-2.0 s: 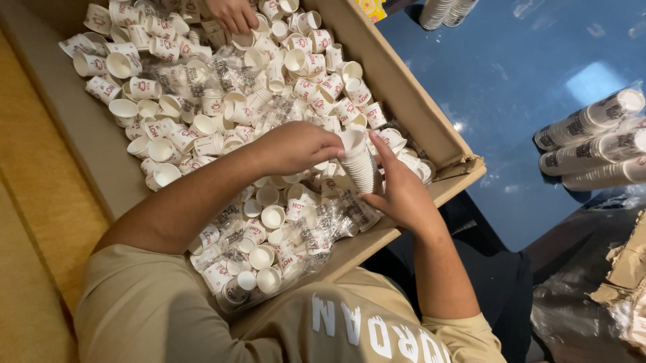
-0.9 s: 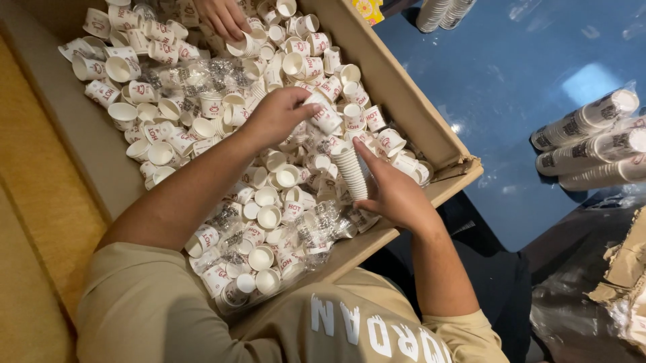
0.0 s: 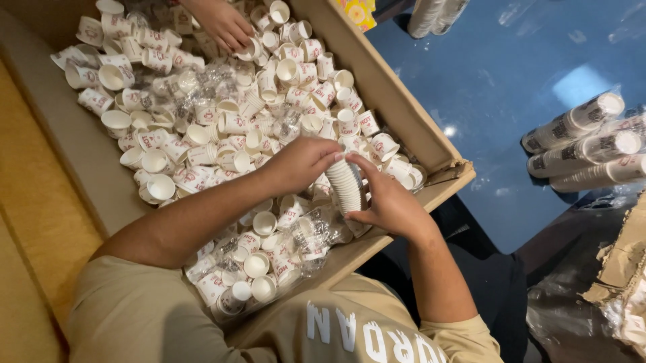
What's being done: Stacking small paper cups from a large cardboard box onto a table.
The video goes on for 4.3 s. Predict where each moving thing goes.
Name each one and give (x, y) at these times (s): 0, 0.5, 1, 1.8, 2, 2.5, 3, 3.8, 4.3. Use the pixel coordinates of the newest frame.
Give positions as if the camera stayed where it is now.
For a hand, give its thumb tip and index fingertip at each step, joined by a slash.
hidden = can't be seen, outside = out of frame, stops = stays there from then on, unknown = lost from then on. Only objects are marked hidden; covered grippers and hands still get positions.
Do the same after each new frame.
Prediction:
tall stack of white paper cups: (345, 188) (344, 189) (361, 165) (426, 152) (422, 155) (417, 152) (420, 151) (431, 146) (427, 147)
clear printed plastic sleeve: hidden hidden hidden (354, 136) (347, 135) (323, 156) (337, 170) (328, 203) (327, 216)
left hand: (342, 156)/(339, 160) (336, 165)/(335, 167) (321, 148)/(321, 103) (327, 134)/(328, 125) (321, 124)/(319, 122) (327, 133)/(329, 127) (338, 130)/(354, 130) (343, 160)/(355, 140) (351, 175)/(361, 153)
right hand: (349, 220)/(348, 155) (348, 221)/(348, 158) (350, 205)/(372, 147) (397, 175)/(462, 143) (408, 172)/(475, 146) (407, 167)/(477, 139) (410, 166)/(479, 138) (428, 156)/(484, 137) (421, 161)/(482, 140)

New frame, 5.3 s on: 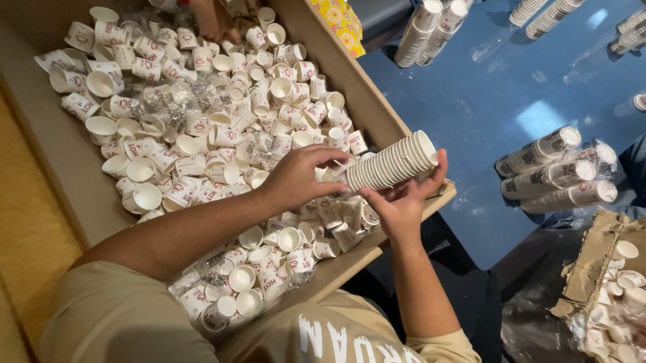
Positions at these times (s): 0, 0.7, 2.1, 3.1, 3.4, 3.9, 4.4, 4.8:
tall stack of white paper cups: (389, 164) (378, 168) (350, 185) (329, 224) (341, 202) (337, 209) (317, 234) (329, 222)
clear printed plastic sleeve: (333, 187) (338, 182) (350, 192) (329, 224) (341, 202) (337, 209) (317, 234) (329, 222)
left hand: (344, 191)/(346, 158) (347, 202)/(357, 143) (345, 181)/(351, 146) (337, 190)/(339, 174) (350, 193)/(341, 156) (347, 221)/(364, 182) (341, 223)/(356, 187) (343, 211)/(359, 169)
right hand: (363, 191)/(444, 154) (374, 191)/(430, 157) (370, 189)/(394, 166) (346, 215)/(365, 176) (351, 205)/(373, 177) (358, 210)/(368, 186) (357, 216)/(369, 196) (355, 204)/(378, 184)

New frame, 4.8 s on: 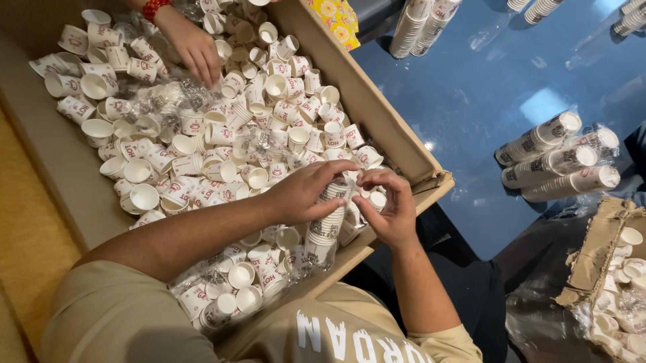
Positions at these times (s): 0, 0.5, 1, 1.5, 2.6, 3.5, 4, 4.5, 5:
tall stack of white paper cups: (327, 220) (335, 187) (350, 215) (515, 207) (567, 194) stops
clear printed plastic sleeve: (327, 220) (335, 187) (350, 215) (515, 207) (567, 194) stops
small white paper cup: hidden hidden hidden hidden hidden (354, 137) (353, 138) (360, 147) (373, 182)
left hand: (341, 208)/(355, 166) (317, 146)/(306, 110) (330, 176)/(341, 161) (307, 151)/(318, 153) (311, 197)/(311, 175) (359, 145)/(354, 137) (351, 154)/(354, 123) (365, 134)/(368, 133) (373, 164)/(387, 170)
right hand: (353, 201)/(375, 179) (337, 210)/(342, 167) (337, 217)/(344, 176) (462, 198)/(494, 187) (560, 225)/(613, 238) (370, 191)/(400, 162) (375, 193)/(404, 164) (381, 192)/(415, 167) (388, 196)/(419, 186)

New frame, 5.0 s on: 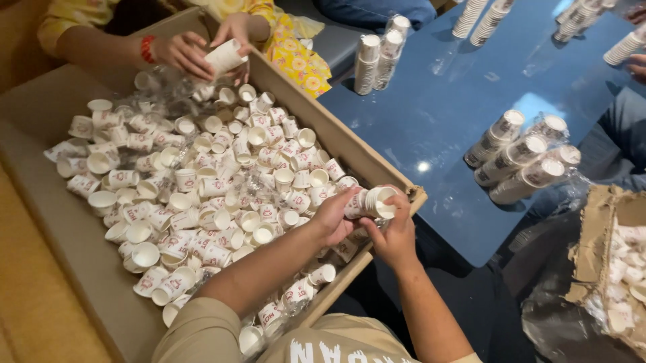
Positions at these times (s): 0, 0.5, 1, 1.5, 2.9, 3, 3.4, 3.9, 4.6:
stack of white paper cups: (380, 204) (378, 201) (373, 199) (365, 199) (356, 201) (355, 203) (352, 205) (351, 205) (355, 201)
left hand: (352, 187)/(366, 190) (327, 187)/(319, 182) (328, 193)/(320, 186) (327, 183)/(318, 180) (310, 206)/(322, 189) (313, 202)/(325, 188) (312, 214)/(316, 186) (352, 207)/(350, 172) (315, 187)/(310, 173)
right hand: (367, 214)/(392, 200) (365, 221)/(397, 192) (362, 219)/(390, 186) (360, 221)/(385, 185) (356, 221)/(360, 189) (356, 222)/(358, 189) (357, 225)/(358, 186) (358, 230)/(362, 185) (357, 225)/(364, 185)

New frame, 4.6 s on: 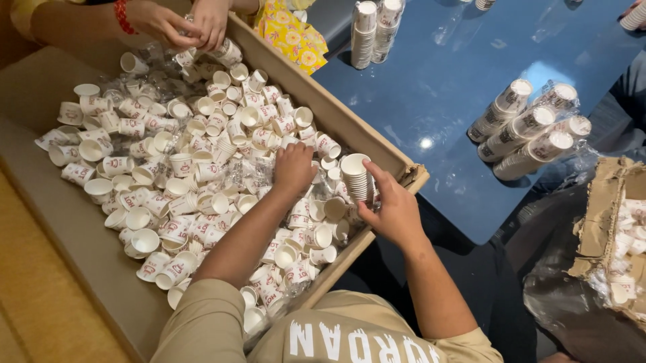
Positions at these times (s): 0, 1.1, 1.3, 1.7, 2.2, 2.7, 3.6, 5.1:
stack of white paper cups: (357, 179) (356, 181) (355, 182) (384, 167) (364, 170) (355, 173) (354, 175) (356, 181)
left hand: (316, 167)/(310, 152) (309, 190)/(316, 180) (314, 187)/(317, 180) (322, 165)/(329, 153) (342, 170)/(344, 148) (281, 140)/(261, 126) (332, 199)/(322, 168) (330, 228)/(331, 201)
right hand: (360, 204)/(366, 162) (357, 207)/(366, 165) (357, 207)/(364, 164) (365, 189)/(408, 152) (347, 196)/(391, 144) (340, 196)/(378, 146) (339, 200)/(375, 149) (343, 200)/(376, 154)

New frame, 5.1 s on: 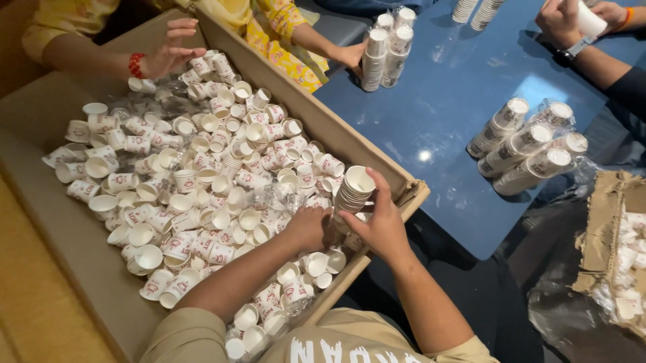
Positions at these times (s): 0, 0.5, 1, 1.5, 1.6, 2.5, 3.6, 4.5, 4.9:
stack of white paper cups: (352, 194) (346, 193) (335, 195) (347, 191) (339, 196) (360, 183) (356, 176) (318, 200) (340, 188)
small white paper cup: hidden (317, 207) (303, 184) hidden hidden hidden hidden hidden hidden
small white paper cup: hidden hidden hidden hidden hidden hidden hidden (301, 180) (342, 164)
left hand: (328, 241)/(329, 214) (326, 223)/(324, 199) (298, 175)/(304, 170) (320, 198)/(331, 196) (312, 193)/(331, 192) (319, 228)/(331, 202) (311, 241)/(318, 222) (299, 173)/(305, 172) (297, 176)/(305, 176)
right hand: (339, 213)/(370, 167) (335, 216)/(362, 166) (332, 224)/(349, 173) (341, 214)/(365, 168) (341, 217)/(362, 173) (345, 203)/(396, 156) (343, 205)/(386, 152) (342, 227)/(321, 184) (336, 222)/(350, 159)

